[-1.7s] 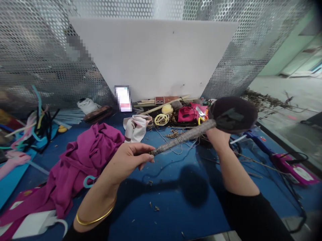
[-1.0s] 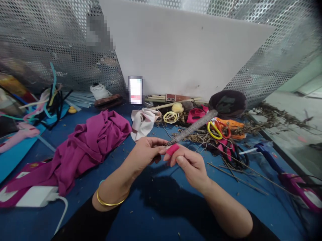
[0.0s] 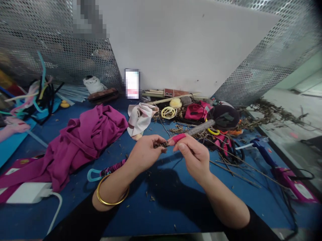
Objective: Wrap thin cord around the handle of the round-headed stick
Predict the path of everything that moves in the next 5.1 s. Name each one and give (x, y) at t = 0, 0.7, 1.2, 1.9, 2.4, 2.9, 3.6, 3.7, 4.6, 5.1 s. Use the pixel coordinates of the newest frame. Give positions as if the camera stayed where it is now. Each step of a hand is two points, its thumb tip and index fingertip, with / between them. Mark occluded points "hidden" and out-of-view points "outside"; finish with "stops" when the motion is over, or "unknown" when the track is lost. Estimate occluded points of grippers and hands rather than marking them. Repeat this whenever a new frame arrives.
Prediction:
round-headed stick with wrapped handle: (169, 143) (172, 151) (175, 155) (171, 147) (161, 140) (168, 145) (171, 136) (172, 137) (167, 145) (170, 153)
thin grey cord: (199, 141) (177, 141) (180, 143) (188, 150) (190, 130) (185, 147) (195, 146) (196, 147) (192, 141) (175, 143)
left hand: (167, 150)/(168, 147) (167, 156)/(172, 153) (168, 156)/(171, 154) (163, 150)/(168, 147) (145, 143)/(150, 140) (157, 155)/(159, 148) (164, 149)/(164, 143) (165, 149)/(165, 144) (164, 151)/(166, 148) (165, 157)/(170, 156)
right hand: (180, 145)/(175, 154) (174, 141)/(172, 151) (172, 140)/(174, 150) (182, 143)/(183, 147) (232, 120)/(229, 121) (213, 123)/(209, 123) (171, 160)/(165, 165) (173, 161)/(166, 166) (177, 152)/(171, 157) (176, 141)/(170, 144)

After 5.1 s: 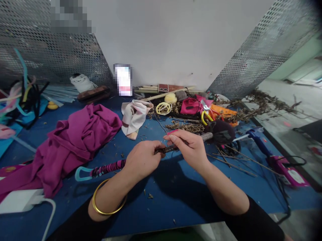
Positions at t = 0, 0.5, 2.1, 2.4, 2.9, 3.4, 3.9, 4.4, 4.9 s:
round-headed stick with wrapped handle: (166, 149) (168, 150) (168, 143) (168, 134) (168, 137) (167, 140) (164, 146) (167, 150) (169, 149)
thin grey cord: (170, 139) (172, 144) hidden (165, 146) (184, 140) (182, 141) (172, 153) (174, 152) (171, 140)
left hand: (161, 154)/(166, 153) (162, 153)/(164, 148) (156, 155)/(157, 146) (157, 148)/(157, 141) (160, 148)/(160, 141) (162, 147)/(163, 143) (162, 151)/(164, 149) (163, 154)/(167, 151) (161, 152)/(163, 148)

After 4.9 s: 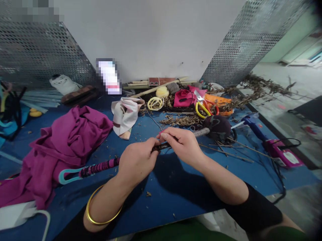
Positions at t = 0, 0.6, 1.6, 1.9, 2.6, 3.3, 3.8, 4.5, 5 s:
round-headed stick with wrapped handle: (163, 146) (164, 145) (152, 137) (161, 140) (157, 127) (162, 134) (158, 142) (162, 146) (163, 148)
thin grey cord: (164, 137) (165, 137) (187, 120) (175, 138) (157, 142) (179, 138) (163, 153) (163, 141) (164, 139)
left hand: (155, 150)/(158, 146) (155, 150)/(162, 144) (141, 144)/(144, 139) (149, 150)/(150, 144) (151, 142)/(150, 136) (158, 146)/(157, 139) (156, 148)/(160, 143) (160, 154)/(166, 147) (157, 152)/(161, 150)
right hand: (163, 135)/(161, 143) (166, 132)/(164, 142) (231, 98)/(227, 105) (212, 104)/(206, 112) (160, 149)/(160, 157) (158, 162)/(162, 170) (166, 146)/(163, 154) (164, 140)/(161, 146) (165, 137)/(162, 144)

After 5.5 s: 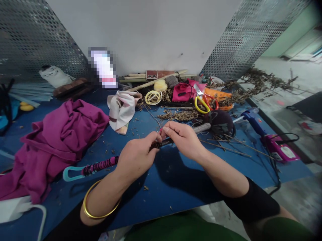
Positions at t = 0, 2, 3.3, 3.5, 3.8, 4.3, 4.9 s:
round-headed stick with wrapped handle: (164, 143) (160, 132) (159, 131) (159, 133) (157, 136) (158, 141) (160, 141)
thin grey cord: (162, 131) hidden (180, 134) (181, 134) (181, 132) (165, 145) (170, 147)
left hand: (155, 149)/(159, 144) (151, 146)/(150, 138) (154, 142)/(157, 134) (153, 141)/(156, 135) (153, 142)/(157, 138) (152, 145)/(161, 141) (154, 145)/(155, 141)

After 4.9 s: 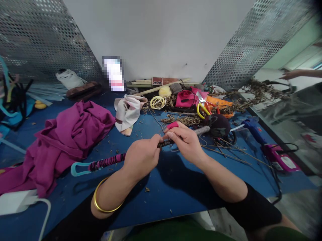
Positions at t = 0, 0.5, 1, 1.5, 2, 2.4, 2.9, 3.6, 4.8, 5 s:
round-headed stick with wrapped handle: (163, 144) (165, 143) (165, 140) (155, 131) (164, 133) (162, 128) (166, 133) (165, 133) (163, 144) (162, 147)
thin grey cord: (174, 149) (174, 148) (181, 145) (184, 122) (182, 136) (178, 135) (183, 136) (185, 137) (167, 139) (167, 141)
left hand: (157, 147)/(159, 144) (159, 146)/(166, 141) (155, 144)/(162, 141) (141, 138)/(147, 132) (153, 146)/(154, 138) (155, 143)/(153, 135) (162, 145)/(158, 136) (160, 144)/(159, 137) (161, 148)/(163, 149) (161, 150)/(165, 153)
right hand: (169, 133)/(164, 140) (171, 132)/(169, 142) (179, 123)/(179, 134) (233, 99)/(229, 106) (196, 113)/(194, 117) (160, 147)/(159, 151) (167, 150)/(168, 160) (164, 158)/(169, 169) (172, 143)/(173, 155) (171, 142)/(171, 154)

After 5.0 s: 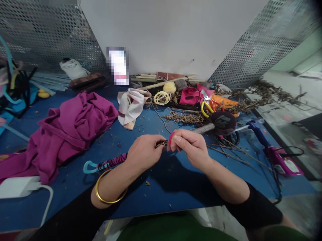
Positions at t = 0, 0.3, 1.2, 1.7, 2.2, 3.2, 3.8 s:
round-headed stick with wrapped handle: (164, 143) (166, 143) (171, 143) (174, 141) (161, 129) (165, 128) (166, 124)
thin grey cord: (170, 136) (170, 134) (169, 130) (171, 128) (195, 118) (179, 134) (170, 134)
left hand: (163, 146)/(166, 148) (164, 148)/(167, 146) (165, 146)/(169, 143) (167, 145)/(174, 141) (150, 133)/(156, 127) (153, 139)/(156, 130) (157, 137)/(159, 128)
right hand: (175, 137)/(174, 150) (175, 130)/(171, 139) (174, 129)/(167, 131) (175, 128)/(168, 131) (235, 106)/(234, 112) (207, 110)/(206, 115) (173, 141)/(169, 147)

